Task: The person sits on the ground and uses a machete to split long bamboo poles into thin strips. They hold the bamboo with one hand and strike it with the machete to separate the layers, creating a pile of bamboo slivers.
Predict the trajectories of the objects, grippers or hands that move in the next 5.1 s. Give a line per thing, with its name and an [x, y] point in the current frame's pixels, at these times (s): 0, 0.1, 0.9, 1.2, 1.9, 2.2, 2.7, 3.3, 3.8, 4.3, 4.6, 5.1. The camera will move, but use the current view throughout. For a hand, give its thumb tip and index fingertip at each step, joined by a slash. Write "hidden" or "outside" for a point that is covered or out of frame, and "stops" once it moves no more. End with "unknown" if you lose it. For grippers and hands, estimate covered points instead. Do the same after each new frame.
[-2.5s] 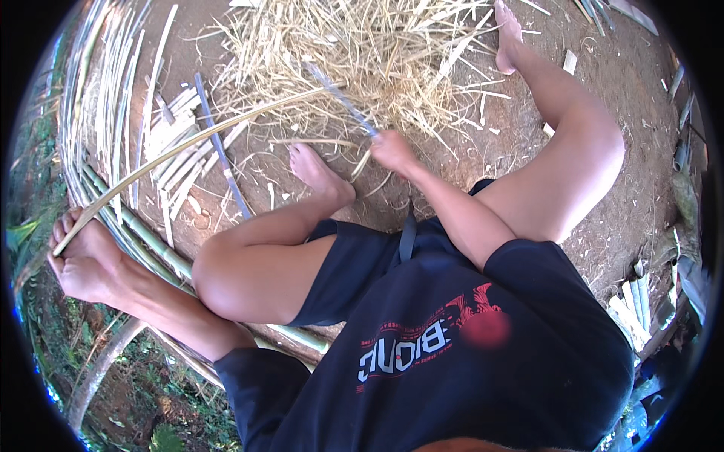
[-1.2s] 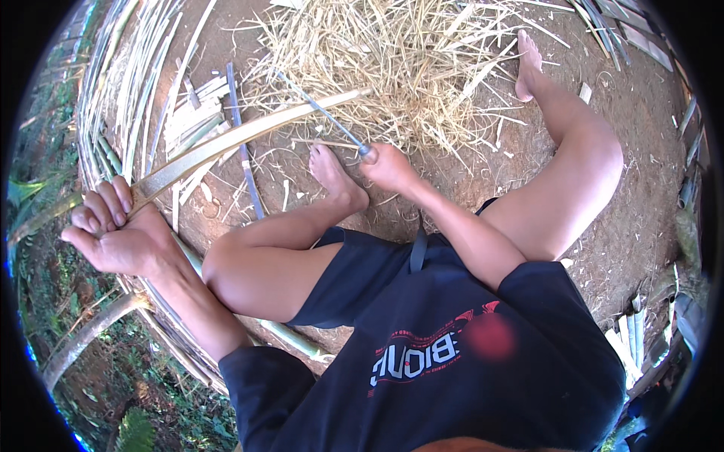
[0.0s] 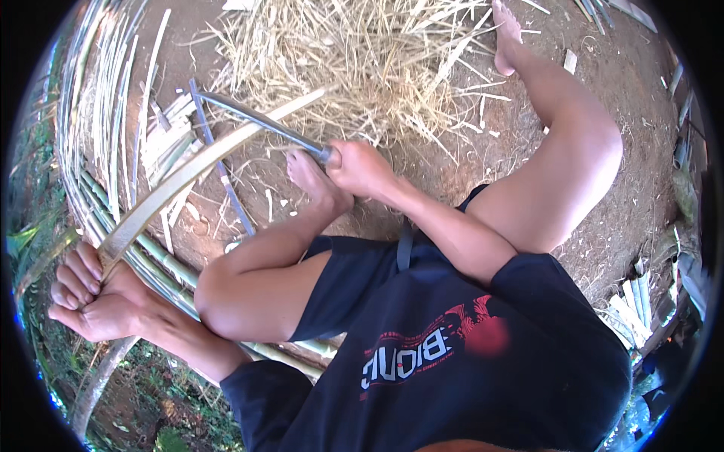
flat bamboo strip: [201, 162] [206, 160] [205, 153] [211, 149] [207, 151] [209, 145] [210, 146] [208, 144] [157, 201] [151, 249] [166, 228] [174, 199]
machete: [294, 137] [295, 134] [349, 102] [323, 113] [316, 120] [314, 116] [357, 106] [374, 110] [326, 113] [261, 165] [278, 145] [320, 116]
left hand: [51, 304]/[79, 296] [50, 311]/[80, 304] [43, 285]/[72, 288] [45, 284]/[75, 287] [49, 280]/[78, 285] [45, 276]/[74, 281] [50, 267]/[77, 272] [49, 270]/[76, 267] [66, 287]/[85, 284] [83, 332]/[105, 317] [79, 337]/[106, 326] [69, 329]/[94, 318]
right hand: [342, 153]/[344, 154] [338, 157]/[339, 157] [366, 135]/[367, 135] [352, 144]/[352, 147] [349, 146]/[349, 145] [351, 146]/[352, 148] [375, 140]/[376, 139] [386, 139]/[389, 141] [341, 155]/[348, 148] [302, 193]/[302, 182] [320, 170]/[324, 174] [345, 149]/[351, 153]

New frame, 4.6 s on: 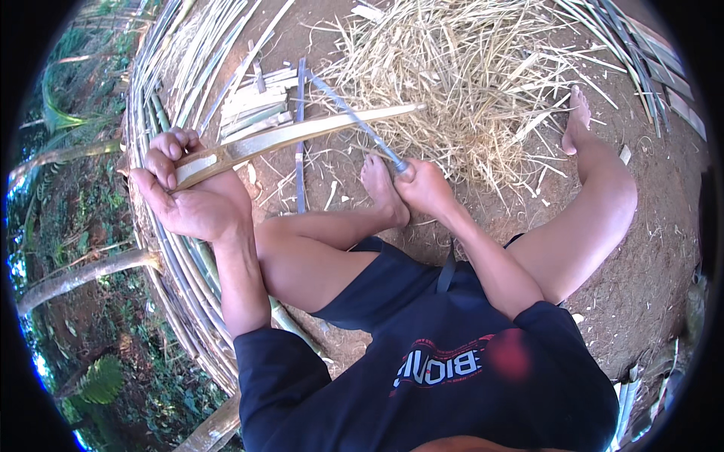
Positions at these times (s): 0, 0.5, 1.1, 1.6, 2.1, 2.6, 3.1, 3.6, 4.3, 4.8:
flat bamboo strip: [288, 134] [306, 118] [318, 117] [345, 128] [350, 119] [348, 133] [356, 123] [356, 107] [344, 110] [311, 112]
machete: [374, 138] [415, 129] [361, 137] [352, 150] [380, 114] [361, 136] [389, 110] [401, 102] [428, 117] [447, 136]
left hand: [123, 177]/[169, 180] [122, 160]/[168, 161] [123, 157]/[171, 172] [126, 198]/[198, 200] [125, 188]/[193, 183] [117, 227]/[196, 211] [115, 210]/[198, 193] [109, 163]/[185, 149] [100, 177]/[171, 168] [109, 146]/[154, 158]
right hand: [402, 172]/[401, 178] [424, 166]/[426, 173] [386, 184]/[385, 177] [389, 187]/[381, 166] [392, 160]/[394, 160] [384, 175]/[388, 173] [400, 159]/[400, 158] [405, 149]/[408, 151] [428, 156]/[425, 160] [445, 166]/[446, 168]

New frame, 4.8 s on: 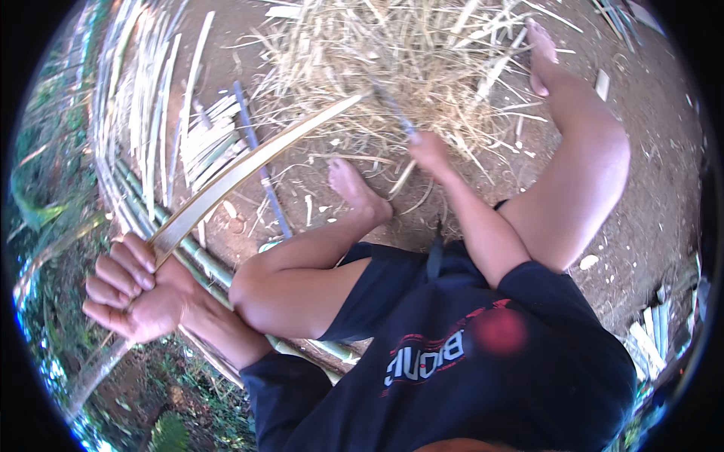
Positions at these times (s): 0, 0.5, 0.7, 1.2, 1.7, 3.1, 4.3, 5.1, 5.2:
flat bamboo strip: [235, 175] [208, 248] [195, 247] [362, 166] [187, 211] [222, 244] [275, 263] [271, 266] [270, 265]
machete: [402, 119] [377, 149] [377, 149] [377, 149] [407, 115] [312, 171] [324, 212] [315, 236] [329, 209]
left hand: [83, 303]/[120, 299] [103, 370]/[124, 357] [79, 316]/[70, 298] [364, 244]/[378, 216] [85, 290]/[87, 235] [115, 340]/[127, 302] [192, 435]/[196, 388] [186, 421]/[195, 377] [186, 418]/[196, 374]
right hand: [410, 147]/[413, 148] [345, 156]/[331, 126] [358, 176]/[357, 164] [359, 132]/[363, 148] [423, 134]/[432, 130] [344, 215]/[348, 199] [367, 225]/[370, 220] [357, 232]/[361, 226] [369, 206]/[373, 202]

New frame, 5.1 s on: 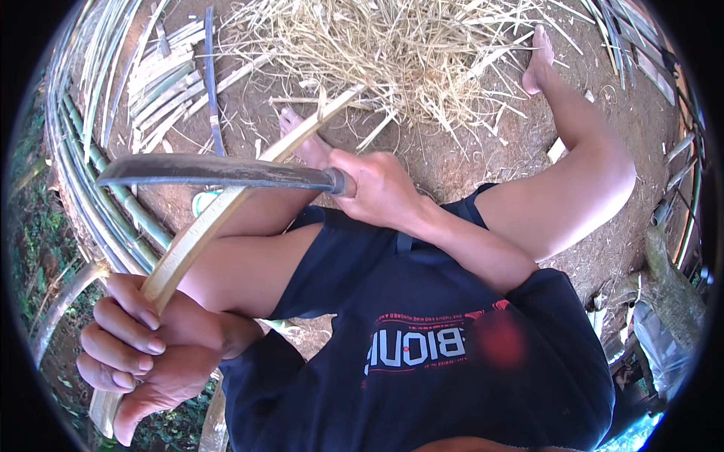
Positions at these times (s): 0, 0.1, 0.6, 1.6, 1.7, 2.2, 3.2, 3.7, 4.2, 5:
flat bamboo strip: [224, 206] [223, 203] [217, 183] [207, 174] [202, 171] [203, 156] [209, 162] [213, 163] [209, 158] [211, 156]
machete: [277, 176] [297, 147] [324, 105] [374, 104] [372, 101] [384, 105] [330, 136] [325, 136] [374, 106] [376, 103]
left hand: [123, 439]/[119, 380] [122, 435]/[120, 373] [106, 425]/[105, 368] [65, 373]/[76, 301] [60, 369]/[71, 295] [55, 335]/[66, 273] [61, 321]/[80, 276] [57, 330]/[83, 284] [56, 319]/[82, 273] [63, 309]/[81, 266]
right hand: [327, 180]/[332, 174] [343, 153]/[348, 150] [359, 141]/[360, 139] [396, 130]/[396, 131] [396, 130]/[397, 132] [402, 134]/[402, 136] [362, 163]/[364, 161] [377, 150]/[370, 146] [394, 133]/[391, 133] [393, 140]/[395, 144]

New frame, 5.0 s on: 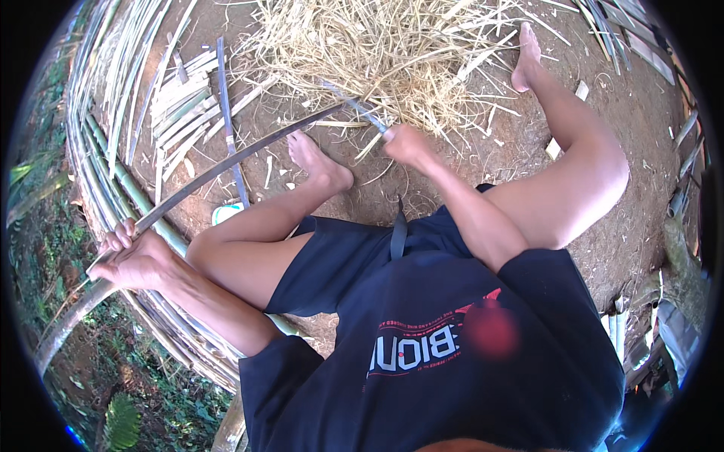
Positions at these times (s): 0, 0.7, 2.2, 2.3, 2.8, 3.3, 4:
flat bamboo strip: [222, 166] [220, 170] [225, 166] [229, 170] [227, 173] [223, 174] [232, 147]
machete: [369, 116] [347, 130] [387, 120] [358, 127] [333, 147] [381, 127] [389, 96]
left hand: [85, 282]/[107, 249] [83, 291]/[101, 262] [91, 282]/[109, 254] [91, 293]/[109, 265] [88, 297]/[108, 269] [87, 311]/[108, 267] [82, 303]/[107, 278]
right hand: [388, 149]/[390, 153] [377, 154]/[374, 150] [401, 149]/[403, 153] [385, 157]/[384, 156] [375, 159]/[375, 156] [402, 155]/[401, 155] [398, 129]/[402, 133]

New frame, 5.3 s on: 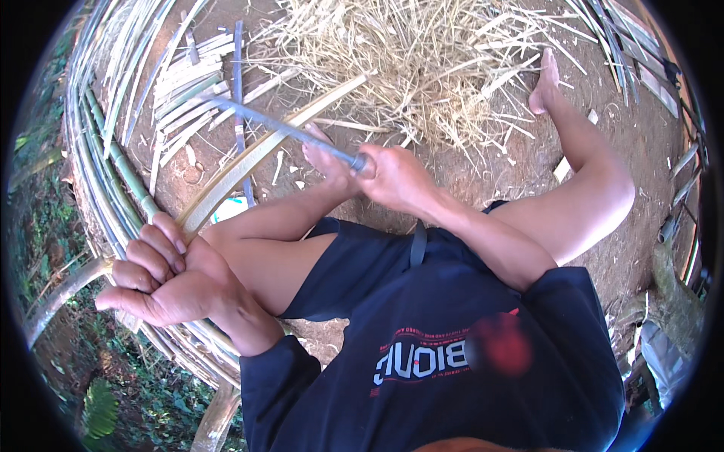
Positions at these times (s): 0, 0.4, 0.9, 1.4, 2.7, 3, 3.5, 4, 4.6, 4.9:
flat bamboo strip: [249, 159] [250, 162] [245, 152] [255, 147] [257, 137] [258, 135] [261, 141] [258, 138] stops
machete: [317, 144] [322, 144] [328, 136] [357, 109] [375, 88] [360, 92] [346, 115] [385, 83] [387, 88] [380, 100]
left hand: [99, 318]/[151, 291] [93, 318]/[149, 295] [81, 297]/[148, 298] [80, 300]/[151, 307] [68, 283]/[135, 300] [70, 276]/[129, 299] [70, 286]/[137, 307] [67, 278]/[126, 298] [62, 271]/[118, 292] [61, 256]/[113, 279]
right hand: [357, 173]/[361, 168] [368, 163]/[370, 160] [363, 157]/[368, 151] [396, 134]/[393, 135] [396, 122]/[396, 126] [387, 122]/[388, 125] [393, 129]/[394, 132] [402, 113]/[401, 118] [409, 118]/[407, 121] [415, 123]/[412, 124]

